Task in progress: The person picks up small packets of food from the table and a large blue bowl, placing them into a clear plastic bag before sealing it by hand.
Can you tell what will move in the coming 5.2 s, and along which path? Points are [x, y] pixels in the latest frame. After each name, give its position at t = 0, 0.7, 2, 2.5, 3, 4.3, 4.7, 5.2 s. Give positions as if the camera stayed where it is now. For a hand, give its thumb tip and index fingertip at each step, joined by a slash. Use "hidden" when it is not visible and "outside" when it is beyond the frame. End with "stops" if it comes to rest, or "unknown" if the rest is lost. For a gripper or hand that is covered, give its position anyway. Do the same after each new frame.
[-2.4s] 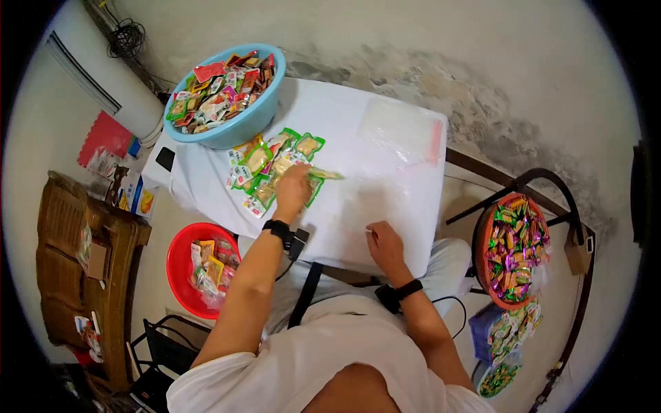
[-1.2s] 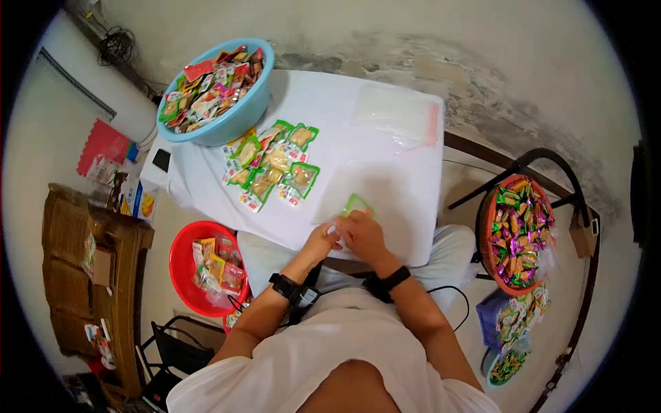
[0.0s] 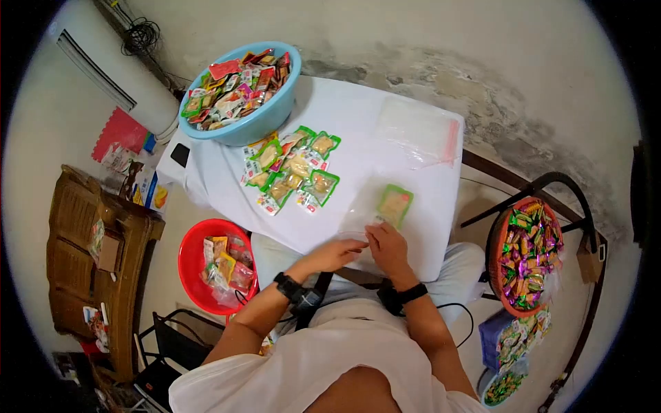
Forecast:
green snack packet: [318, 190] [324, 190] [339, 260] [371, 225] [373, 203] [386, 193] stops
white and pink snack packet: [292, 142] [292, 142] [292, 142] [292, 142] [292, 142] [292, 142] [292, 142] [280, 174]
left hand: [357, 254]/[362, 248] [317, 192]/[316, 193] [322, 262]/[326, 252] [351, 238]/[356, 233] [363, 210]/[371, 208] [343, 233]/[353, 228] [288, 171]/[282, 159] [265, 177]/[259, 163]
right hand: [369, 233]/[369, 229] [364, 239]/[366, 232] [365, 232]/[366, 227] [363, 237]/[363, 230] [360, 241]/[360, 233] [387, 233]/[386, 226] stops

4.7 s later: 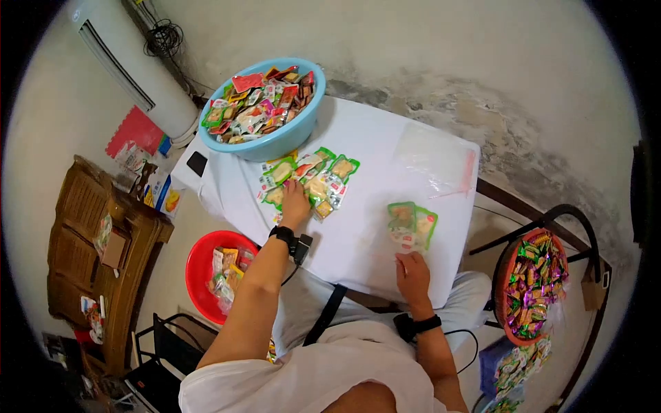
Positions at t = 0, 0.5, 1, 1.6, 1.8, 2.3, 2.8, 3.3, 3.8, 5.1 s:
white and pink snack packet: [307, 167] [299, 194] [380, 260] [395, 311] [393, 283] [397, 235] [395, 219] [390, 226] stops
green snack packet: [293, 213] [293, 213] [293, 213] [293, 213] [293, 213] [293, 213] [293, 213] [293, 213] [296, 212] [416, 276]
left hand: [306, 192]/[300, 179] [284, 197]/[278, 182] [359, 296]/[376, 292] [380, 256]/[385, 247] [391, 248]/[395, 241] [398, 263]/[409, 253] [400, 253]/[403, 243] [328, 220]/[318, 200] [285, 217]/[277, 212] [403, 245]/[405, 239]
right hand: [401, 259]/[400, 254] [396, 258]/[397, 253] [380, 276]/[376, 263] [401, 311]/[396, 302] [402, 283]/[399, 270] [402, 257]/[401, 248] [409, 237]/[406, 233] [389, 242]/[386, 237] [346, 250]/[345, 244] [426, 270]/[421, 266]

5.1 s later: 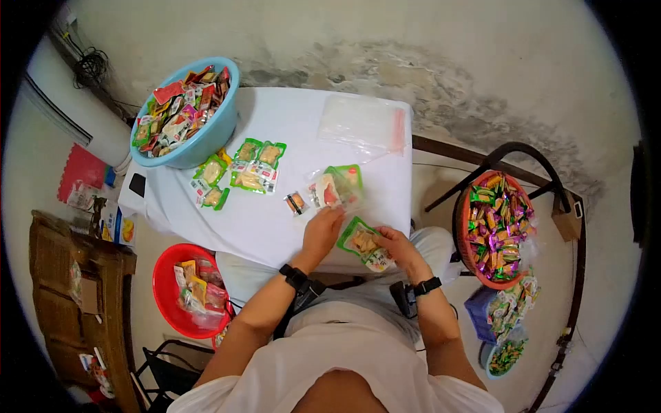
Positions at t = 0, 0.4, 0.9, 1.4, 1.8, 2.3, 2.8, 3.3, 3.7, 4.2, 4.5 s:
clear plastic zip bag: [337, 192] [339, 198] [335, 200] [331, 200] [339, 207] [337, 202] [341, 202] [341, 202] [343, 201] [340, 204] [338, 205]
green snack packet: [366, 244] [356, 222] [352, 197] [344, 188] stops
yellow snack packet: [224, 158] [224, 158] [224, 158] [224, 158] [224, 158] [218, 165] [211, 173] [361, 250] [371, 248] [340, 213] [338, 209]
left hand: [342, 215]/[342, 209] [347, 218]/[349, 211] [348, 227]/[355, 220] [351, 229]/[359, 220] [253, 181]/[251, 170] [229, 158]/[228, 158] [206, 172]/[206, 161] [341, 243]/[340, 228] [347, 232]/[346, 220] [349, 233]/[348, 224] [349, 233]/[348, 227]
right hand: [373, 235]/[367, 233] [364, 220]/[359, 212] [364, 218]/[357, 213] [349, 201]/[340, 192] [374, 220]/[367, 214] [375, 218]/[367, 217] [391, 213]/[381, 217] [370, 254]/[363, 247] [376, 253]/[373, 246] [352, 225]/[348, 228] [354, 224]/[348, 219]

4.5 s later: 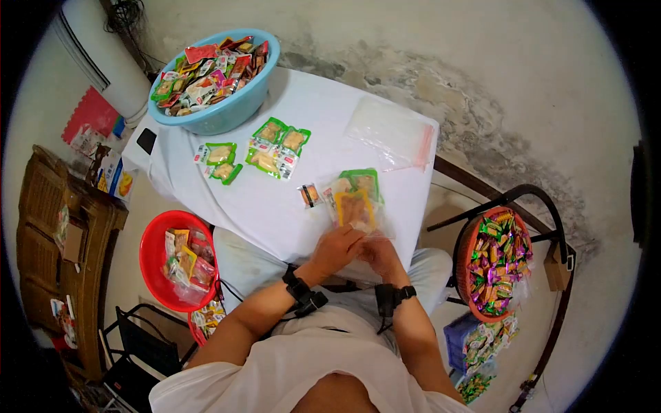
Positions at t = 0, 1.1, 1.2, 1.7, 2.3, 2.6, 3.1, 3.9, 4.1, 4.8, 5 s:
small brown snack packet with black stripe: [309, 195] [309, 195] [309, 195] [309, 195] [336, 240] [393, 252] [374, 221] hidden hidden hidden hidden
yellow snack packet: [354, 212] [341, 199] [341, 198] [341, 193] [341, 193] [341, 193] [341, 193] [341, 193] [341, 193] hidden hidden
left hand: [361, 239]/[362, 232] [360, 235]/[360, 231] [360, 239]/[361, 234] [331, 219]/[331, 203] [341, 246]/[337, 217] [368, 260]/[372, 228] [364, 228]/[368, 221] [352, 252]/[367, 232] [347, 251]/[365, 235] [324, 190]/[325, 179] [320, 196]/[323, 188]
right hand: [367, 229]/[361, 223] [363, 213]/[356, 205] [364, 214]/[357, 206] [360, 223]/[358, 211] [363, 253]/[356, 246] [394, 248]/[389, 243] [370, 223]/[370, 212] [386, 240]/[392, 230] [399, 237]/[414, 221] [397, 201]/[396, 191] [400, 203]/[400, 200]

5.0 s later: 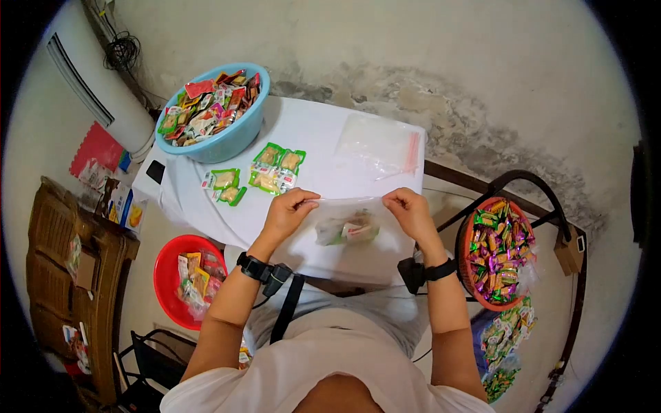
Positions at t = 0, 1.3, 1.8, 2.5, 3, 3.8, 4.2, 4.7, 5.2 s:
clear plastic zip bag: [348, 222] [335, 222] [336, 224] [337, 224] [335, 223] [336, 230] [340, 231] [346, 230] [356, 230]
left hand: [315, 203]/[316, 196] [313, 206]/[313, 200] [306, 208]/[310, 205] [323, 217]/[319, 209] [318, 214]/[313, 210] [314, 222]/[307, 220] [338, 216]/[336, 210] [343, 216]/[340, 214] [352, 213]/[349, 212]
right hand: [386, 201]/[387, 199] [344, 209]/[347, 202] [350, 216]/[356, 209] [349, 211]/[349, 208] [350, 213]/[352, 206] [352, 216]/[358, 212] [352, 217]/[358, 214] [356, 215]/[356, 210] [373, 212]/[375, 210]

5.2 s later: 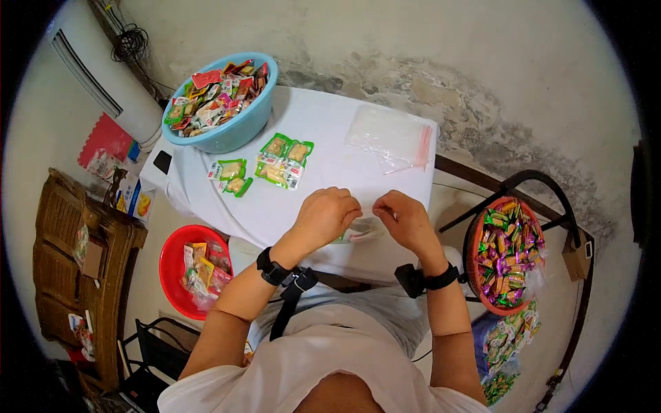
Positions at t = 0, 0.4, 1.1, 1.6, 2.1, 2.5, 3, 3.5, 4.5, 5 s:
clear plastic zip bag: [360, 226] [366, 226] [187, 250] [170, 262] [173, 259] [159, 252] [187, 270] [181, 268] [181, 261] [193, 254]
left hand: [356, 209]/[354, 207] [354, 211]/[353, 209] [176, 236]/[181, 235] [169, 264]/[169, 265] [167, 263]/[167, 264] [137, 250]/[140, 253] [171, 291]/[172, 290] [180, 282]/[171, 279] [193, 241]/[188, 235] [309, 208]/[304, 192]
right hand: [379, 209]/[381, 207] [396, 209]/[398, 206] [369, 224]/[371, 226] [343, 229]/[344, 229] [330, 229]/[332, 230] [324, 228]/[324, 230] [323, 230]/[325, 232] [321, 232]/[324, 233] [334, 229]/[336, 228] [401, 167]/[406, 157]

